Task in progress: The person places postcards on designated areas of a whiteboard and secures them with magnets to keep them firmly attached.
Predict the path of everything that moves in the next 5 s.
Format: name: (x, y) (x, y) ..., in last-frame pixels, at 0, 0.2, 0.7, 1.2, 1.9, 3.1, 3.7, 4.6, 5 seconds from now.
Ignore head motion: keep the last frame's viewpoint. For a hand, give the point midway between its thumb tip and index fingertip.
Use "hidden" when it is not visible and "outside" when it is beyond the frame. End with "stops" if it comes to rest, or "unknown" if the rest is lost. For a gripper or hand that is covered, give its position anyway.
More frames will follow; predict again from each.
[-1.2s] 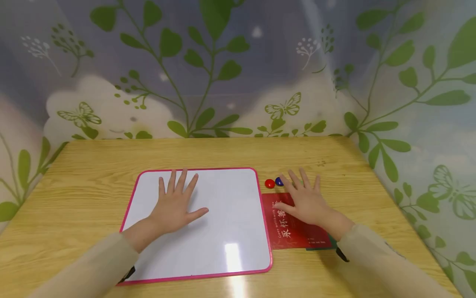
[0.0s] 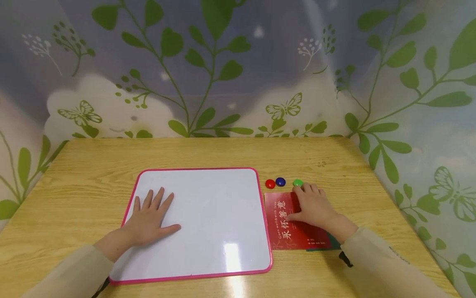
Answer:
red postcard with large calligraphy: (287, 221) (287, 221) (290, 215) (272, 211) (243, 210) stops
red round magnet: (270, 184) (270, 184) (270, 184) (270, 184) (270, 184) (270, 184) (270, 184) (265, 180) (249, 179)
right hand: (287, 202) (288, 198) (298, 188) (282, 184) (255, 183) (274, 178) (272, 181) (263, 180) (249, 179)

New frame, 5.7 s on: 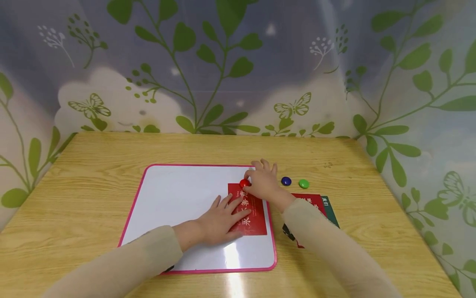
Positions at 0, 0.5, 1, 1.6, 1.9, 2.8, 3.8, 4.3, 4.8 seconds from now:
dark red postcard with white text: (312, 207) (312, 207) (312, 207) (312, 207) (315, 222) (316, 217) (286, 202) (246, 196) (214, 199)
right hand: (245, 182) (252, 183) (289, 184) (310, 201) (310, 202) (317, 193) (294, 176) (259, 169) (227, 171)

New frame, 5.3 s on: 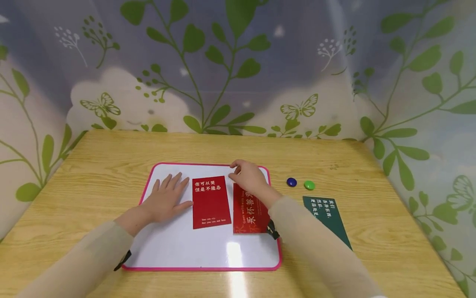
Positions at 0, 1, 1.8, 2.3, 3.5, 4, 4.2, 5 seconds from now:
green round magnet: (309, 185) hidden (309, 184) (309, 184) (270, 170) (234, 171) (223, 176) (212, 180)
left hand: (193, 190) (217, 207) unknown
right hand: (231, 170) (291, 169) (306, 182) (306, 182) (267, 170) (234, 171) (222, 175) (212, 179)

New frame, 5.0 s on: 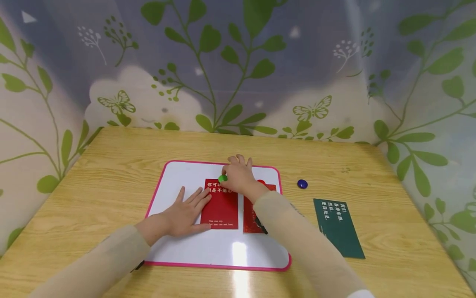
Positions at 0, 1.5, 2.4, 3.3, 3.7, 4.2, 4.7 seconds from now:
right hand: (223, 178) (226, 178) (287, 176) (330, 209) (332, 214) (335, 211) (339, 205)

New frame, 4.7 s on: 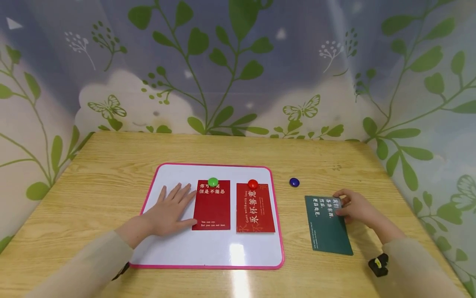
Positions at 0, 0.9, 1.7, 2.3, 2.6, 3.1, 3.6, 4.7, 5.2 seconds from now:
dark green postcard: (327, 224) (317, 212) (243, 192) (196, 195) (180, 201) (175, 199) stops
left hand: (198, 204) (166, 194) stops
right hand: (331, 203) (323, 190) (256, 170) (214, 172) (199, 176) (195, 176) (201, 169) (236, 169) (250, 170)

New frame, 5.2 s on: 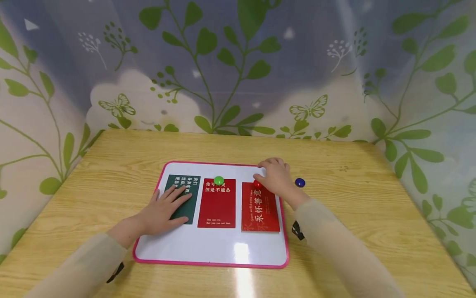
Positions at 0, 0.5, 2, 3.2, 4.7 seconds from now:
blue round magnet: (300, 182) hidden (298, 181) (250, 165) (183, 176)
right hand: (256, 169) (277, 173) (295, 180) (249, 165) (187, 176)

